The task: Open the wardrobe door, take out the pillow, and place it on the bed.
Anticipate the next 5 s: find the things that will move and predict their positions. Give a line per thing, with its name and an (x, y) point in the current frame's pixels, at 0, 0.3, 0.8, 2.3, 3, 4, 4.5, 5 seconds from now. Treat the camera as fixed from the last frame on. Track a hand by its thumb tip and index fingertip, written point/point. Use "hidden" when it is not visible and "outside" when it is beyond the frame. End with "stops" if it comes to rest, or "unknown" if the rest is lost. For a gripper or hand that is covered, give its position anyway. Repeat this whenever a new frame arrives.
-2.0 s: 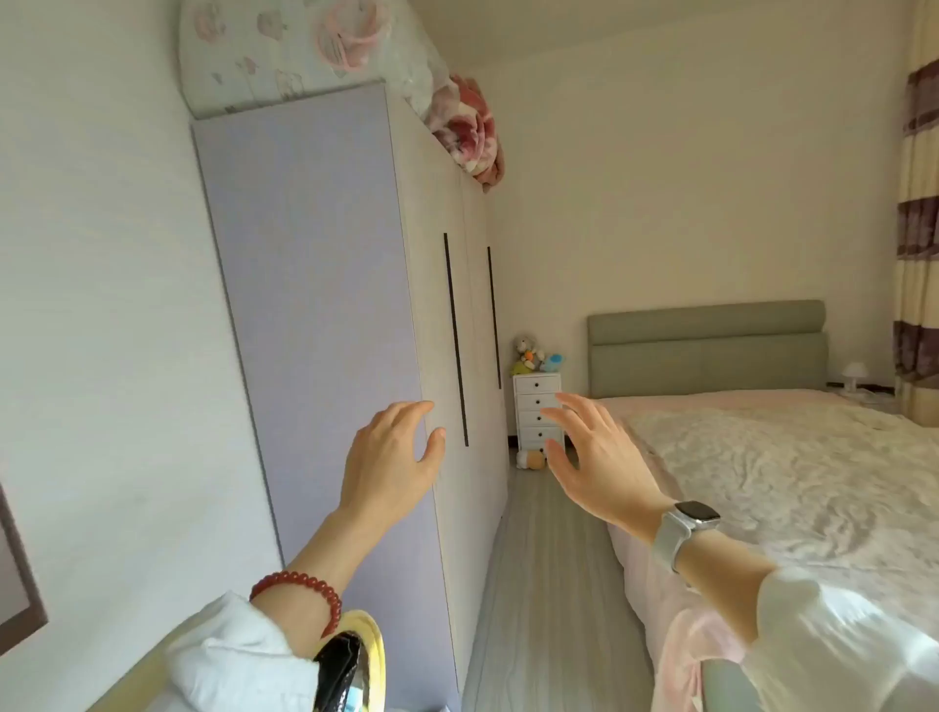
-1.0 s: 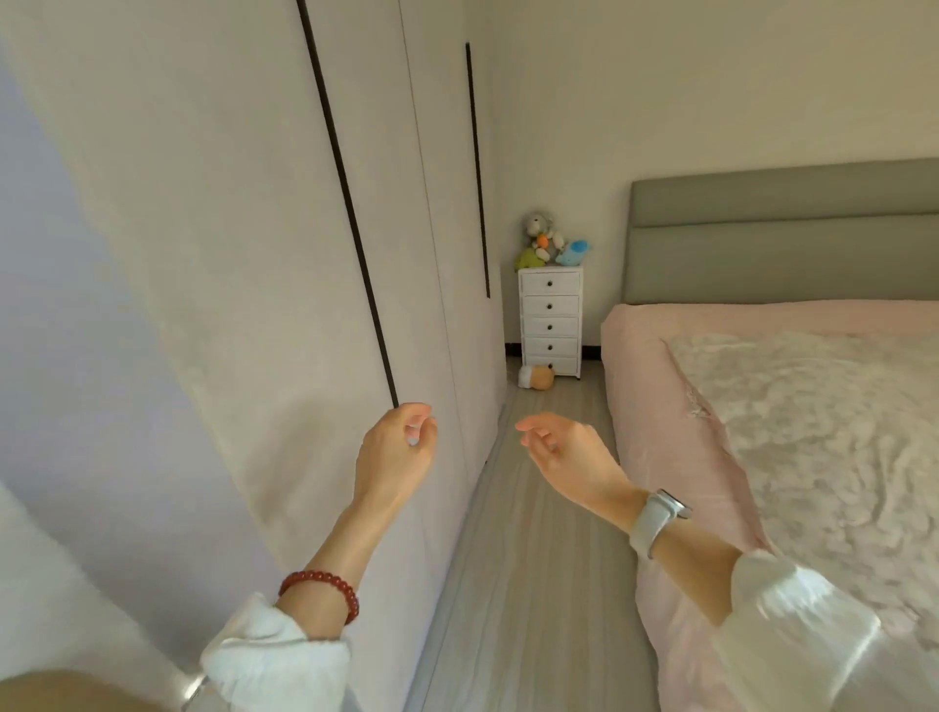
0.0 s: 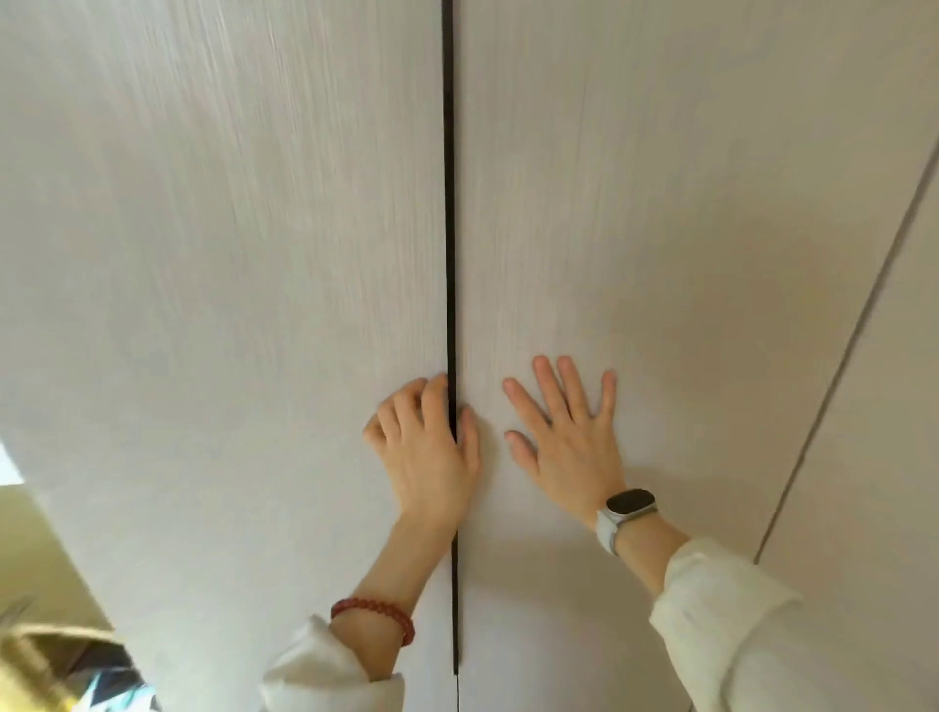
pale wardrobe door with long black handle: (249, 330) (233, 358) (83, 617) hidden hidden hidden hidden hidden
plain pale wardrobe door without handle: (653, 316) (653, 316) (653, 316) (639, 360) (712, 488) outside outside outside
white cartoon-print pillow: hidden hidden (396, 221) (396, 221) (396, 221) (396, 221) (396, 221) (295, 114)
left hand: (459, 408)/(441, 387) (452, 416)/(439, 415) (332, 698)/(313, 679) (482, 440)/(426, 375) outside/(777, 675) outside (422, 232)/(428, 178) (357, 184)/(370, 185)
right hand: (510, 428)/(512, 371) (525, 441)/(513, 375) outside (549, 500)/(522, 457) outside/(775, 656) outside (574, 240)/(577, 181) (499, 190)/(503, 185)

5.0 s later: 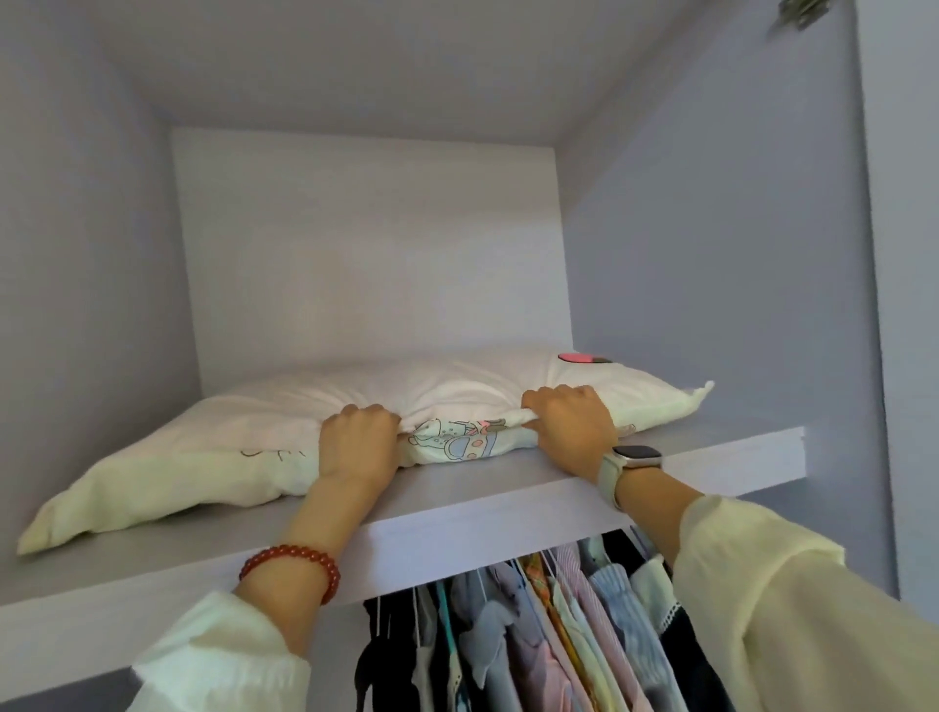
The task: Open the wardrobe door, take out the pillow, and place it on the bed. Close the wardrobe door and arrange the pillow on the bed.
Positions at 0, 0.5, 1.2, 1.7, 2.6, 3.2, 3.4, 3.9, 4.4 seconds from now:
plain pale wardrobe door without handle: (907, 294) (907, 294) (907, 294) (907, 294) outside outside outside outside outside
white cartoon-print pillow: (389, 423) (552, 598) hidden hidden hidden hidden hidden hidden hidden
left hand: (378, 428)/(388, 423) (433, 630)/(464, 545) unknown
right hand: (527, 412)/(527, 405) (819, 573)/(759, 541) unknown

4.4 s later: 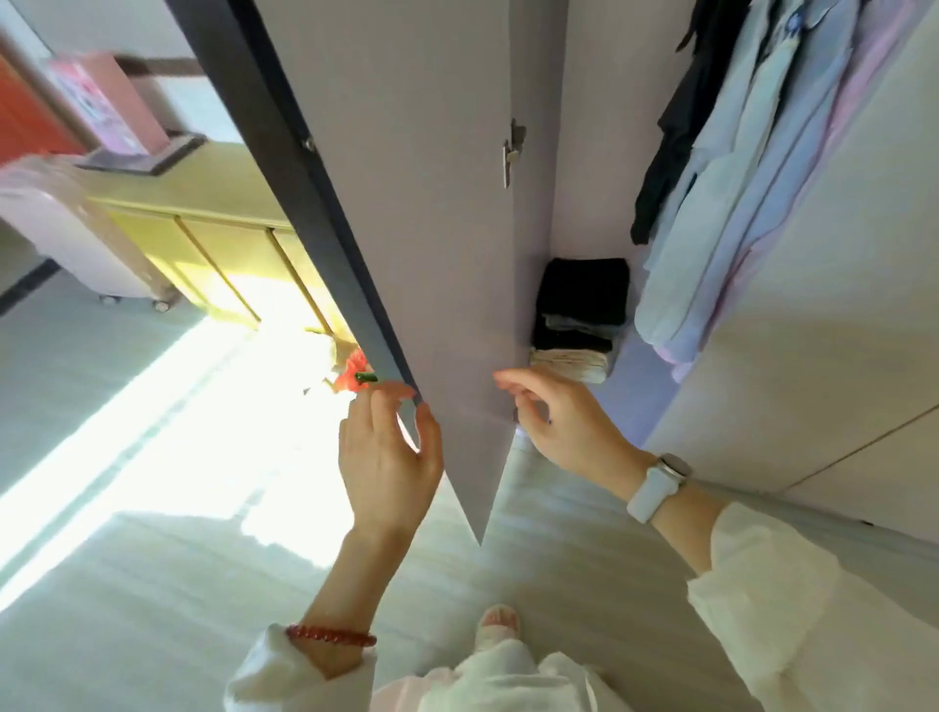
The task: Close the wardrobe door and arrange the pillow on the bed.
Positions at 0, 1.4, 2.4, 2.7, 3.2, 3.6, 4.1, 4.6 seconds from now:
pale wardrobe door with long black handle: (418, 220) (691, 19) outside (674, 25) hidden hidden hidden hidden
left hand: (423, 403)/(413, 386) (749, 262)/(789, 189) (736, 215)/(788, 145) (769, 269)/(788, 232) outside outside unknown
right hand: (521, 396)/(495, 374) (822, 192)/(866, 135) (837, 177)/(863, 93) (878, 272)/(893, 228) outside outside unknown

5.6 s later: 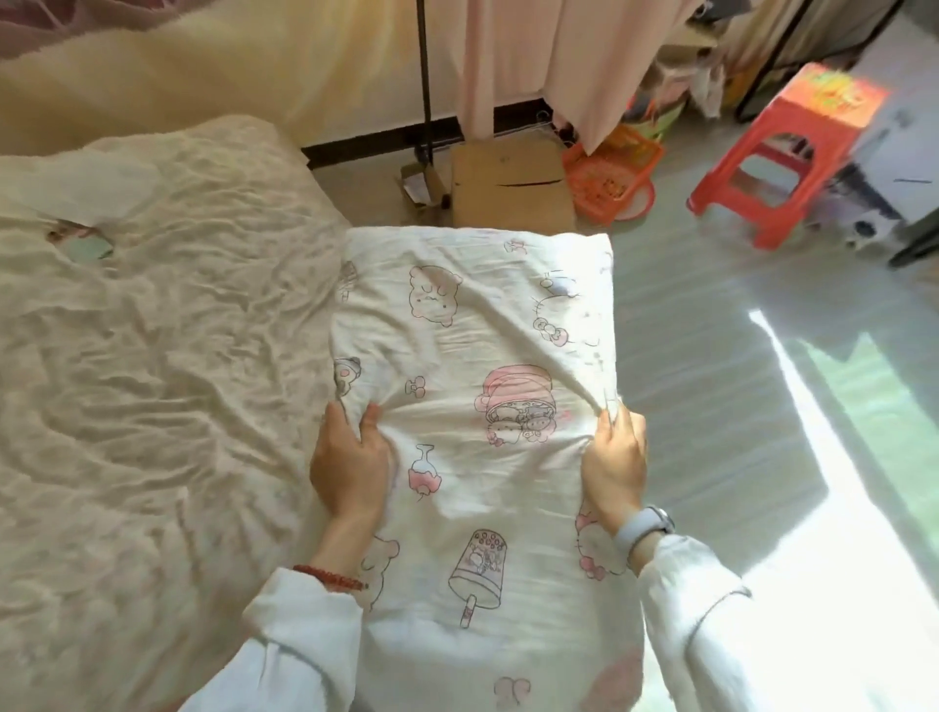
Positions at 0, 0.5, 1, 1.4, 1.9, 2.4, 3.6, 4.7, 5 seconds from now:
white cartoon-print pillow: (477, 462) (462, 284) (357, 142) (285, 68) outside outside outside outside outside
left hand: (368, 404)/(349, 418) (369, 235)/(359, 250) (261, 107)/(258, 126) (190, 41)/(194, 62) outside outside outside outside outside
right hand: (604, 415)/(608, 397) (542, 223)/(541, 222) (401, 77)/(398, 86) (312, 4)/(312, 18) outside outside outside outside outside

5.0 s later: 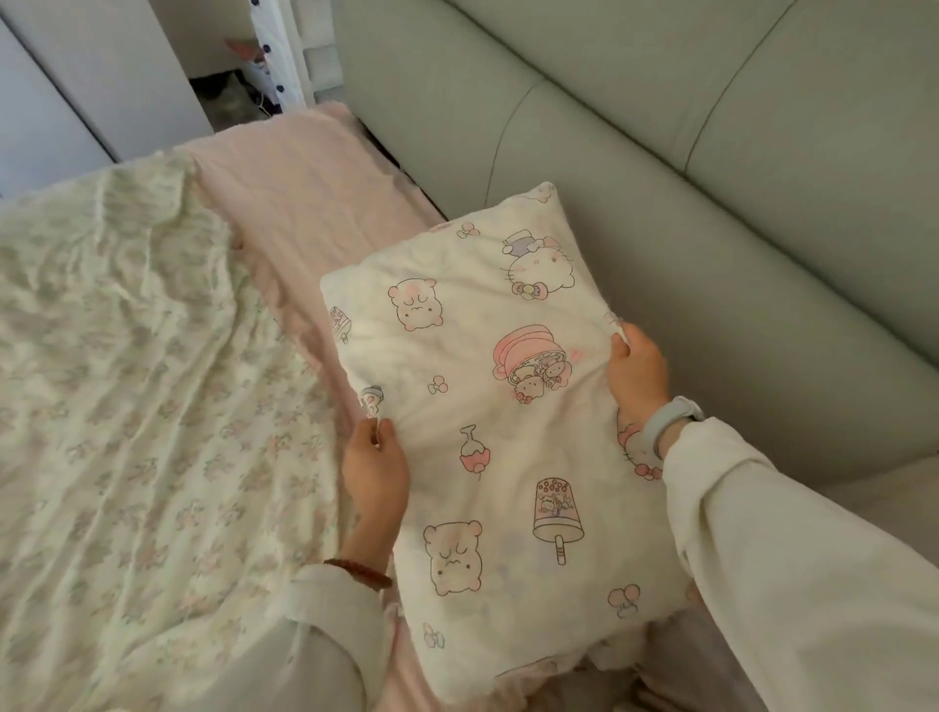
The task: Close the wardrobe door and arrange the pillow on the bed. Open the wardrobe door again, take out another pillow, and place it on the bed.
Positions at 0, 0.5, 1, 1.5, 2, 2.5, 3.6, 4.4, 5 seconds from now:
white cartoon-print pillow: (506, 433) (511, 405) (501, 387) (489, 413) (491, 418) outside stops
left hand: (377, 423)/(388, 432) (479, 460)/(433, 468) (451, 465)/(441, 459) (458, 474)/(415, 466) (501, 516)/(446, 500) (477, 543)/(421, 537) unknown
right hand: (619, 339)/(615, 324) (605, 406)/(614, 398) (606, 380)/(604, 386) (607, 401)/(605, 406) (611, 422)/(610, 414) (586, 476)/(588, 445) outside unknown

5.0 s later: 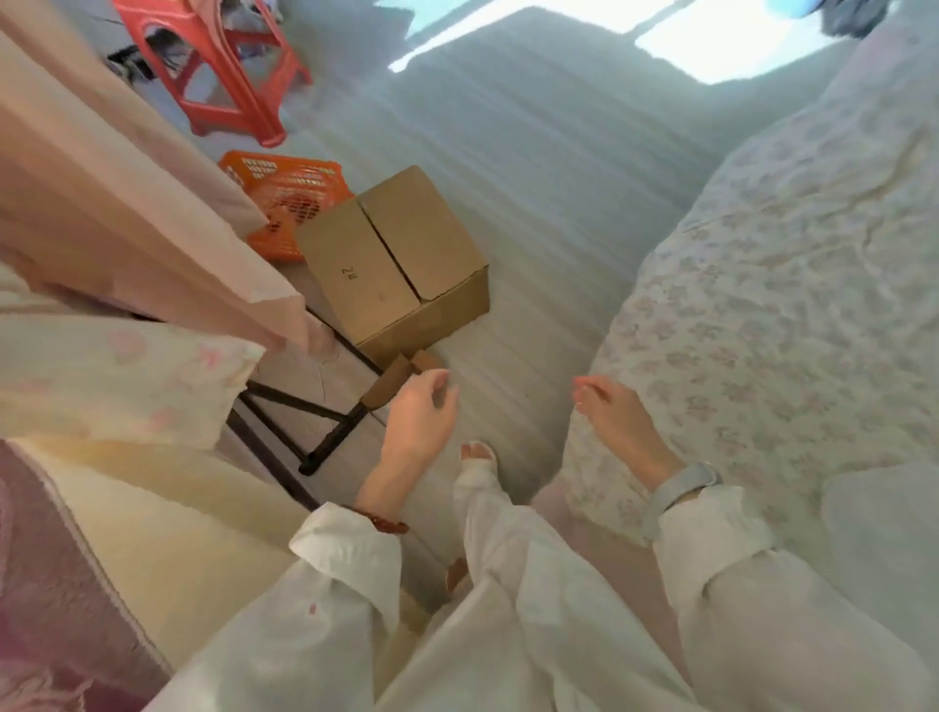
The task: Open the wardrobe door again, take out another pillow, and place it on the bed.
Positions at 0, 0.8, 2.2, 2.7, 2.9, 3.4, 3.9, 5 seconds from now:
left hand: (455, 383)/(447, 368) outside outside outside outside outside unknown
right hand: (578, 386)/(568, 380) (757, 34)/(747, 41) outside outside outside outside unknown

